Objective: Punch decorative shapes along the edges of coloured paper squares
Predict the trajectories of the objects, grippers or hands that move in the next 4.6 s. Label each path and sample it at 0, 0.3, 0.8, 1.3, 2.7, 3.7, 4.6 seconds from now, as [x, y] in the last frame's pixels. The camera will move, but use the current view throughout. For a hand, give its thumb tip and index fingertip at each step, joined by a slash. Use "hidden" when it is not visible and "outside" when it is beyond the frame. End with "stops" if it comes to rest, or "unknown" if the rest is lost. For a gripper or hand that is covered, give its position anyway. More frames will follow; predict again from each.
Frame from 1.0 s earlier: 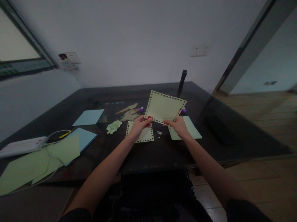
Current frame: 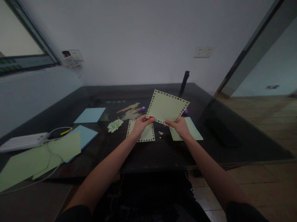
light green paper square with punched border: [167, 108] [167, 108] [167, 108] [168, 109] [173, 105] [176, 102] [199, 104]
red craft punch: [151, 118] [152, 118] [153, 119] [152, 119] [160, 126] [159, 126] [161, 112]
left hand: [155, 119]/[154, 118] [155, 119]/[155, 118] [155, 119]/[155, 118] [155, 119]/[155, 118] [162, 131]/[162, 124] [161, 131]/[162, 125] [163, 113]/[163, 111]
right hand: [165, 122]/[166, 118] [165, 122]/[166, 118] [166, 122]/[166, 117] [166, 121]/[166, 117] [171, 117]/[172, 114] [175, 114]/[175, 112] [196, 115]/[195, 113]

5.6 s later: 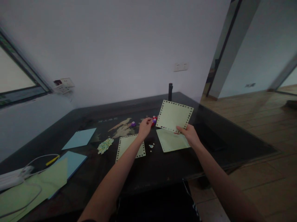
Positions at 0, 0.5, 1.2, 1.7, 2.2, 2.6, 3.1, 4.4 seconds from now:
light green paper square with punched border: [174, 117] [168, 121] [173, 134] [173, 137] stops
light green paper square with punched border: [130, 148] [130, 148] [130, 148] [130, 148] [130, 148] [130, 148] [130, 148] [130, 139]
left hand: [152, 121]/[153, 120] [155, 130]/[155, 131] [162, 143]/[164, 142] [162, 146]/[164, 145] [162, 146]/[164, 145] [164, 145]/[165, 143] [121, 135]/[123, 133] [122, 133]/[124, 130]
right hand: [176, 127]/[176, 125] [177, 126]/[176, 126] [182, 133]/[182, 131] [182, 136]/[182, 132] [182, 137]/[182, 131] [182, 136]/[182, 132] [149, 131]/[148, 130] [139, 127]/[140, 126]

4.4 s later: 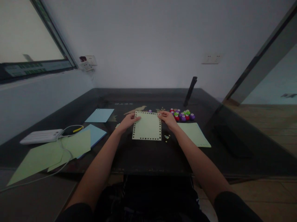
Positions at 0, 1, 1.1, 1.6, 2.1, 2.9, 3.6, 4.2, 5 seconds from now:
light green paper square with punched border: [147, 126] [137, 104] [136, 104] [138, 104] [157, 104] [159, 107] [158, 108] [163, 109] [161, 109]
purple craft punch: [150, 112] [151, 112] [151, 112] [152, 112] [165, 122] [167, 127] stops
left hand: [141, 118]/[142, 116] [137, 114]/[136, 118] [135, 113]/[136, 117] [138, 115]/[139, 116] [155, 118]/[154, 120] [158, 121]/[157, 126] [157, 122]/[157, 124] [159, 124]/[159, 129] [160, 127]/[160, 129]
right hand: [158, 116]/[159, 115] [151, 114]/[153, 112] [150, 114]/[153, 111] [151, 113]/[152, 111] [166, 126]/[166, 120] [163, 130]/[165, 124] [166, 126]/[166, 122] [166, 127]/[168, 124] [164, 127]/[165, 126]

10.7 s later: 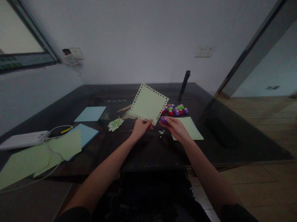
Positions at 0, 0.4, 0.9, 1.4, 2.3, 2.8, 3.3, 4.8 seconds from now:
light green paper square with punched border: [148, 104] [149, 105] [150, 105] [149, 107] [149, 107] [155, 109] [156, 110] [184, 122]
purple craft punch: [164, 120] [167, 121] [166, 125] [168, 123] [188, 103] [187, 106] [186, 108] [189, 107]
left hand: [153, 120]/[153, 124] [153, 121]/[153, 125] [154, 122]/[154, 126] [153, 121]/[153, 125] [153, 121]/[152, 124] [154, 123]/[151, 127] [150, 120]/[151, 122] [171, 126]/[171, 119]
right hand: [165, 118]/[162, 119] [170, 114]/[163, 123] [164, 121]/[164, 127] [169, 117]/[165, 127] [187, 101]/[186, 100] [187, 104]/[188, 107] [186, 104]/[187, 106] [194, 121]/[193, 120]

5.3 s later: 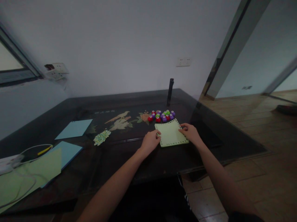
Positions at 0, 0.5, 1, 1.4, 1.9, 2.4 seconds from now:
left hand: [159, 138]/[161, 136] [160, 139]/[162, 137] [155, 142]/[155, 145] [148, 159]/[146, 167] stops
right hand: [180, 130]/[180, 127] [180, 131]/[180, 127] [168, 135]/[169, 141] [146, 158]/[152, 168] stops

